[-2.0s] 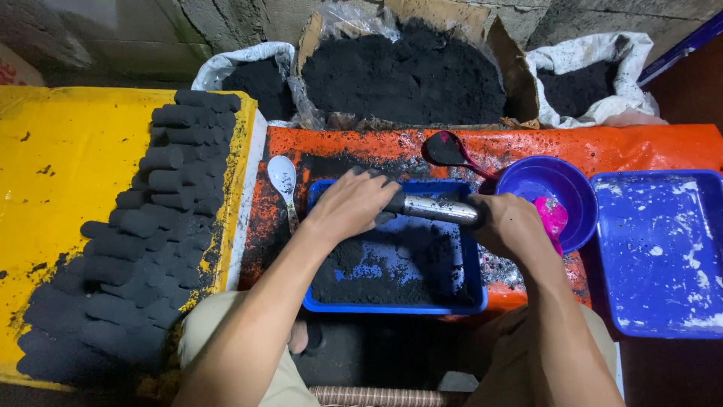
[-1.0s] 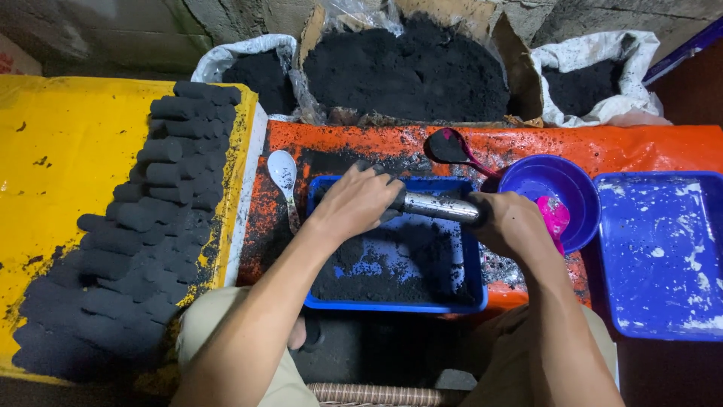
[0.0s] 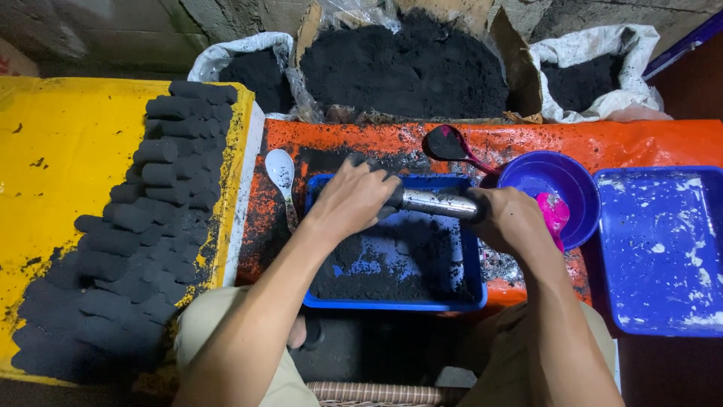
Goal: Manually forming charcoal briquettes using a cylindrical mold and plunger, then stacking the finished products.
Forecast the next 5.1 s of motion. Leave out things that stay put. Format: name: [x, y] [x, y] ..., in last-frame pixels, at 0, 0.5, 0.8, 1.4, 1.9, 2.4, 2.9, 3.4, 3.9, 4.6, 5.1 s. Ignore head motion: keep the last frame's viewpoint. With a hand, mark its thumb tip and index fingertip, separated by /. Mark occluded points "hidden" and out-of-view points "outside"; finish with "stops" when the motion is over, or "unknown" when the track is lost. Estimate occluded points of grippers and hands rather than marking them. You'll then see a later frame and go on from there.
metal tube mold: [437, 203] [440, 206] [441, 214] [440, 237] [443, 240] [442, 240] [437, 241] [436, 240] [433, 239] [429, 239] [427, 218]
black plunger rod: [479, 209] [482, 211] [481, 221] [476, 245] [479, 249] [478, 250] [473, 249] [471, 247] [469, 246] [467, 245] [462, 223]
cylindrical charcoal briquette: [391, 196] [381, 195] [380, 196] [115, 250] [76, 275] [87, 278] [96, 271] [92, 270] [91, 271] [104, 271] [104, 271]
left hand: [369, 216]/[391, 184] [357, 206]/[384, 180] [360, 213]/[387, 183] [115, 309]/[120, 255] [70, 322]/[67, 286] [95, 325]/[81, 287] [116, 306]/[32, 289] [111, 305]/[31, 295] [112, 304]/[18, 290] [208, 298]/[193, 277] [354, 242]/[355, 231]
right hand: [471, 223]/[467, 212] [475, 225]/[473, 217] [475, 242]/[473, 227] [471, 264]/[470, 252] [469, 269]/[471, 253] [472, 269]/[470, 256] [467, 267]/[471, 262] [464, 267]/[470, 256] [464, 264]/[470, 259] [457, 267]/[462, 252] [467, 238]/[462, 228]

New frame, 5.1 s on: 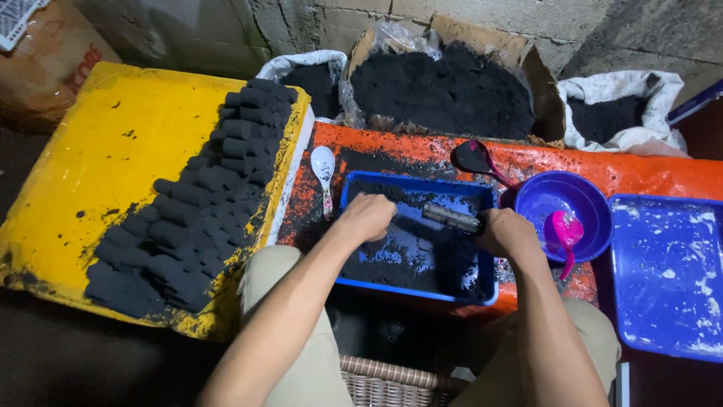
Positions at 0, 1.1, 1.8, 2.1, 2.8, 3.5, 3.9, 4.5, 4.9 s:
metal tube mold: [450, 217] [418, 200] [418, 193] [408, 195] [380, 155] [425, 170] [431, 173] [426, 194] [409, 195]
black plunger rod: [481, 224] [477, 215] [476, 212] [470, 210] [518, 206] [478, 212] [466, 199] [466, 188] [466, 188]
left hand: [382, 232]/[384, 223] [392, 209]/[402, 202] [395, 195]/[404, 192] [385, 205]/[394, 201] [372, 164]/[370, 165] [394, 182]/[424, 149] [399, 186]/[429, 156] [399, 198]/[431, 178] [387, 199]/[414, 181]
right hand: [485, 237]/[481, 229] [506, 231]/[495, 210] [493, 239]/[487, 218] [499, 229]/[490, 202] [542, 222]/[536, 195] [489, 226]/[489, 211] [469, 209]/[473, 191] [439, 214]/[439, 184] [442, 226]/[423, 203]

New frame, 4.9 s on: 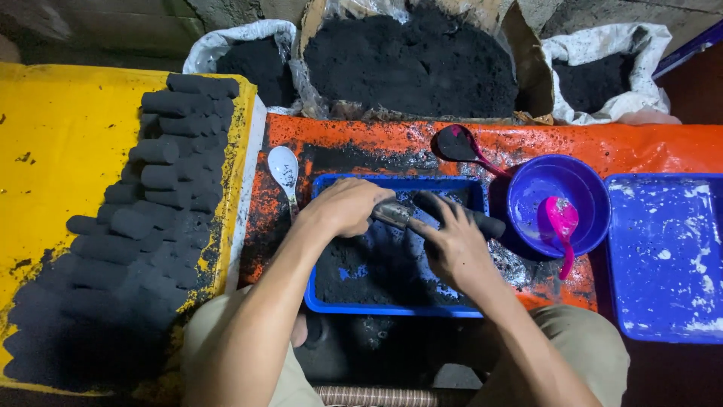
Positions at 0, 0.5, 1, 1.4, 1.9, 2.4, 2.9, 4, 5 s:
metal tube mold: [390, 211] [404, 208] [399, 209] [390, 213] [399, 215] [384, 222] [365, 228] [396, 218] [376, 227]
left hand: [363, 220]/[394, 192] [380, 195]/[407, 180] [374, 197]/[404, 194] [367, 197]/[398, 193] [379, 195]/[400, 205] [359, 221]/[373, 220] [343, 224]/[352, 222] [380, 196]/[397, 202] [351, 231]/[359, 231]
right hand: [431, 245]/[407, 220] [417, 247]/[414, 225] [413, 241]/[407, 220] [402, 255]/[389, 223] [407, 250]/[406, 228] [419, 245]/[403, 228] [407, 264]/[374, 239] [409, 255]/[394, 217] [417, 247]/[400, 237]

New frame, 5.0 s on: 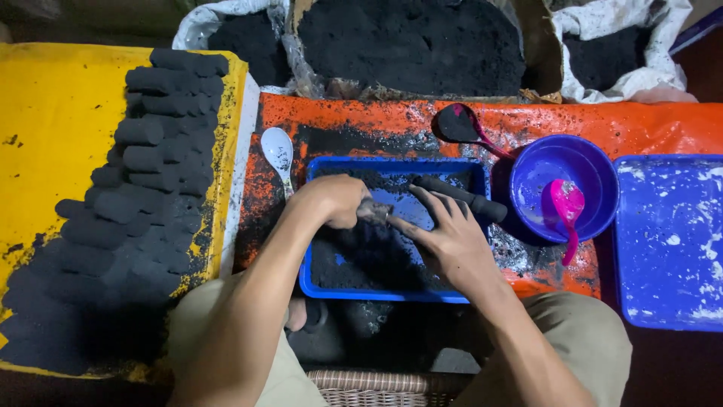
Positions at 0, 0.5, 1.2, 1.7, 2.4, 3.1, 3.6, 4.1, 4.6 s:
metal tube mold: [373, 211] [361, 225] [364, 228] [363, 226] [375, 212] [385, 198] [423, 211] [410, 214] [416, 199]
left hand: [346, 216]/[355, 216] [333, 238]/[340, 227] [333, 241]/[344, 230] [338, 230]/[349, 224] [361, 206]/[364, 203] [361, 204]/[385, 195] [346, 197]/[356, 174] [329, 176]/[338, 171] [336, 170]/[351, 161]
right hand: [414, 233]/[396, 223] [410, 229]/[386, 224] [414, 241]/[379, 231] [405, 255]/[374, 231] [399, 254]/[388, 234] [409, 230]/[415, 208] [421, 223]/[422, 192] [404, 223]/[413, 187] [325, 265]/[322, 213]

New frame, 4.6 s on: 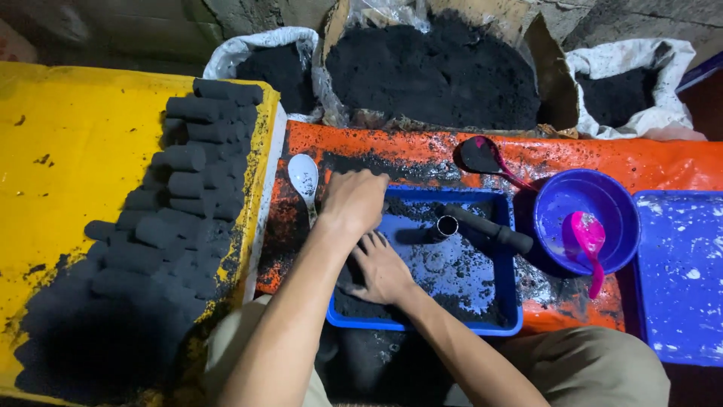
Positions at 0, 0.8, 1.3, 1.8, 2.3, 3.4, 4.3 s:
left hand: [371, 202]/[383, 193] [401, 219]/[404, 209] [429, 244]/[436, 213] [426, 240]/[430, 224] [427, 236]/[434, 220] [431, 238]/[431, 231] [428, 237]/[436, 218]
right hand: [350, 294]/[347, 241] [440, 231]/[437, 230] [483, 190]/[485, 189] [462, 197]/[452, 206] [464, 207]/[454, 199] [367, 309]/[363, 282] [471, 236]/[469, 230]

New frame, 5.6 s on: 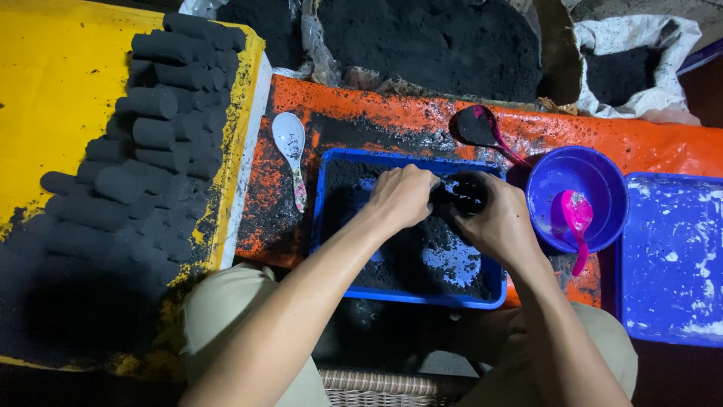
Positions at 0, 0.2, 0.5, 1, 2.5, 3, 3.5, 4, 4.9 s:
black plunger rod: [467, 196] [467, 199] [477, 212] [467, 207] stops
left hand: [431, 208]/[422, 199] [432, 209]/[424, 199] [424, 205]/[431, 189] [423, 201]/[423, 195] [418, 208]/[421, 199] [418, 202]/[426, 193] [418, 198]/[419, 196] [418, 201]/[420, 195] [423, 203]/[432, 190]
right hand: [441, 208]/[448, 178] [445, 209]/[450, 179] [466, 233]/[471, 213] [389, 244]/[437, 209] [348, 258]/[347, 247] [442, 239]/[444, 224] [474, 171]/[470, 168] [464, 195]/[461, 191] [439, 242]/[444, 201]

